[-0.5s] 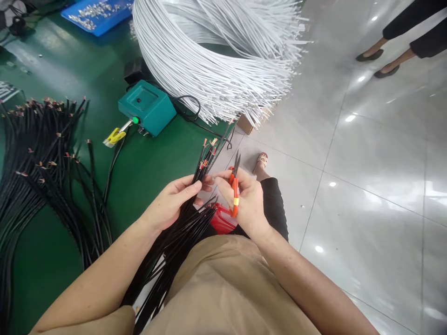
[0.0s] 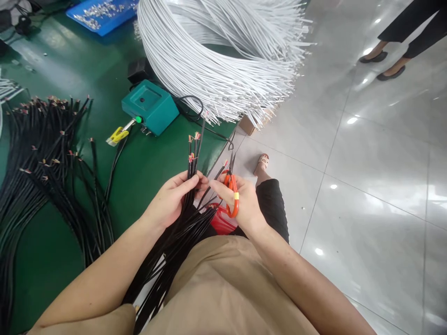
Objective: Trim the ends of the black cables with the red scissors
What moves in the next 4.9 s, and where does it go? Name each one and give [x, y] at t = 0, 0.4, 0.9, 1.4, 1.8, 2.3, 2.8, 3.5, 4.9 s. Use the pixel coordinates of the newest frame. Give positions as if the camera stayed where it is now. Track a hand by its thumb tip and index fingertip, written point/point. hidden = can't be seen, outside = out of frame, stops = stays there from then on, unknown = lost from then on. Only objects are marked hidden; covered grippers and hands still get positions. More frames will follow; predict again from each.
red scissors: [232, 188] [224, 192] [227, 182] [227, 185] [228, 184] [227, 185] [240, 174] [234, 180] [231, 182]
left hand: [201, 177]/[204, 176] [201, 180]/[195, 177] [204, 186]/[205, 169] [201, 185]/[204, 169] [200, 184]/[201, 169] [204, 185]/[203, 170] [204, 181]/[208, 175] [205, 187]/[191, 187] [203, 180]/[198, 178]
right hand: [210, 180]/[217, 190] [204, 187]/[208, 193] [208, 175]/[210, 183] [209, 180]/[209, 189] [210, 178]/[206, 178] [206, 179]/[207, 182] [222, 166]/[221, 159] [214, 171]/[209, 170] [212, 175]/[209, 174]

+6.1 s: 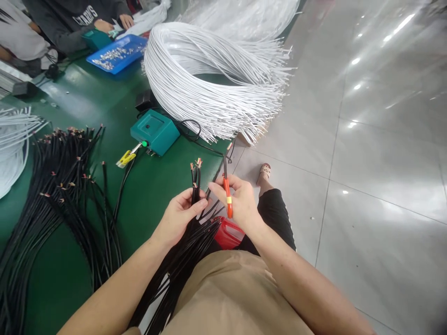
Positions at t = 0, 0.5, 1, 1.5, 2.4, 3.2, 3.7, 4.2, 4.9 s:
red scissors: [228, 189] [223, 225] [242, 195] [237, 187] [234, 205] [237, 201] [236, 205] [225, 212] [225, 212]
left hand: [206, 201]/[204, 196] [209, 196]/[199, 194] [210, 195]/[211, 191] [213, 196]/[213, 194] [215, 204]/[216, 185] [215, 204]/[216, 189] [217, 205]/[218, 193] [212, 202]/[213, 192] [213, 204]/[210, 194]
right hand: [212, 183]/[215, 190] [212, 220]/[223, 229] [227, 188]/[226, 192] [219, 180]/[221, 187] [223, 200]/[222, 205] [221, 196]/[220, 203] [221, 197]/[221, 204] [227, 210]/[231, 218] [226, 207]/[230, 213]

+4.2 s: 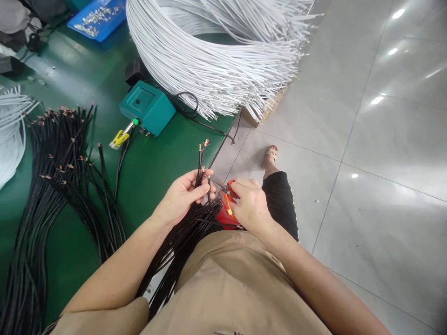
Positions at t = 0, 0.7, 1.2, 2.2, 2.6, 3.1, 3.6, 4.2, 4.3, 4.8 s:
red scissors: [226, 195] [226, 195] [228, 194] [237, 184] [233, 183] [239, 178] [235, 168] [231, 175] [233, 178] [221, 185]
left hand: [211, 185]/[213, 174] [212, 187]/[209, 176] [213, 187]/[211, 177] [208, 180]/[213, 170] [207, 179]/[202, 178] [210, 185]/[203, 180] [212, 183]/[217, 180] [208, 185]/[209, 171] [208, 185]/[208, 168] [208, 185]/[206, 165]
right hand: [228, 193]/[232, 202] [227, 190]/[232, 196] [232, 187]/[234, 194] [223, 176]/[223, 178] [218, 177]/[214, 173] [218, 169]/[221, 174] [214, 161]/[218, 169] [214, 169]/[215, 175] [217, 170]/[219, 178] [224, 182]/[228, 185]

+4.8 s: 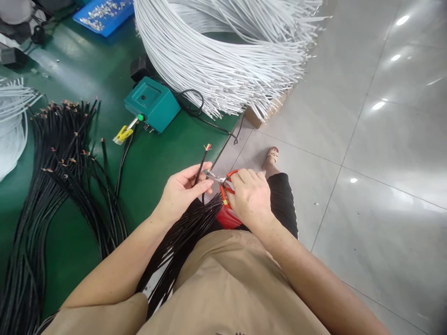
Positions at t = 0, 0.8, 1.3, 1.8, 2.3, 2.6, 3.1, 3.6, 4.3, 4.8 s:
red scissors: [224, 184] [225, 186] [224, 185] [225, 188] [238, 180] [232, 180] [251, 169] [228, 178] [231, 178] [221, 185]
bunch of black cables: [193, 200] [192, 201] [191, 202] [190, 202] [196, 200] [195, 200] [198, 201] [183, 228] stops
left hand: [212, 183]/[211, 163] [212, 184]/[211, 165] [213, 185]/[211, 165] [211, 188]/[213, 169] [211, 184]/[213, 166] [211, 185]/[213, 168] [217, 190]/[217, 172] [212, 185]/[209, 163] [208, 184]/[205, 159] [210, 184]/[209, 165]
right hand: [228, 181]/[231, 184] [228, 185]/[231, 190] [224, 184]/[230, 187] [226, 186]/[233, 192] [220, 175]/[218, 172] [216, 176]/[214, 178] [231, 160]/[228, 160] [207, 175]/[210, 175] [211, 172]/[208, 173] [221, 182]/[225, 185]

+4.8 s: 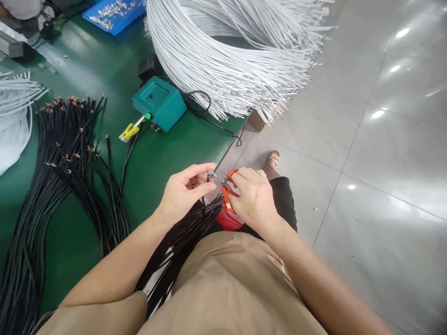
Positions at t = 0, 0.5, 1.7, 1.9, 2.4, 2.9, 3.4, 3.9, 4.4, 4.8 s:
left hand: [216, 185]/[215, 166] [215, 188]/[217, 171] [214, 184]/[210, 162] [214, 184]/[210, 162] [213, 184]/[210, 162] [213, 178]/[203, 169] [212, 179]/[213, 168] [214, 182]/[215, 169] stops
right hand: [226, 183]/[230, 186] [234, 185]/[238, 191] [224, 187]/[235, 193] [221, 189]/[234, 195] [220, 190]/[234, 198] [222, 183]/[241, 194] [228, 187]/[236, 194] [233, 184]/[237, 189] [237, 185]/[240, 193] [228, 187]/[238, 193]

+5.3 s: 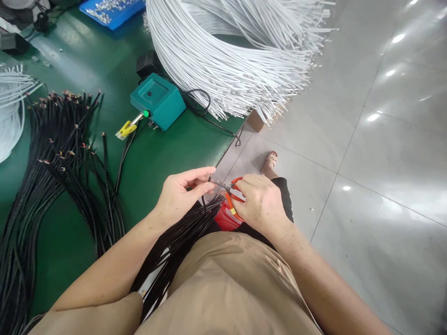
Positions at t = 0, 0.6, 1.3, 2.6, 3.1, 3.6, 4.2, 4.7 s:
red scissors: [230, 193] [229, 192] [229, 189] [235, 187] [283, 171] [268, 194] [262, 198] [261, 197]
bunch of black cables: [90, 199] [90, 199] [90, 199] [90, 199] [90, 199] [105, 216] [111, 205] [9, 240]
left hand: [214, 185]/[214, 170] [214, 185]/[214, 170] [214, 186]/[214, 172] [221, 189]/[217, 167] [175, 174]/[174, 152] [128, 188]/[104, 184] [121, 195]/[118, 184] [33, 198]/[27, 201]
right hand: [229, 189]/[237, 194] [232, 188]/[238, 194] [234, 185]/[238, 194] [218, 184]/[220, 181] [265, 167]/[262, 165] [267, 195]/[268, 197] [265, 199]/[265, 198] [262, 198]/[261, 198]

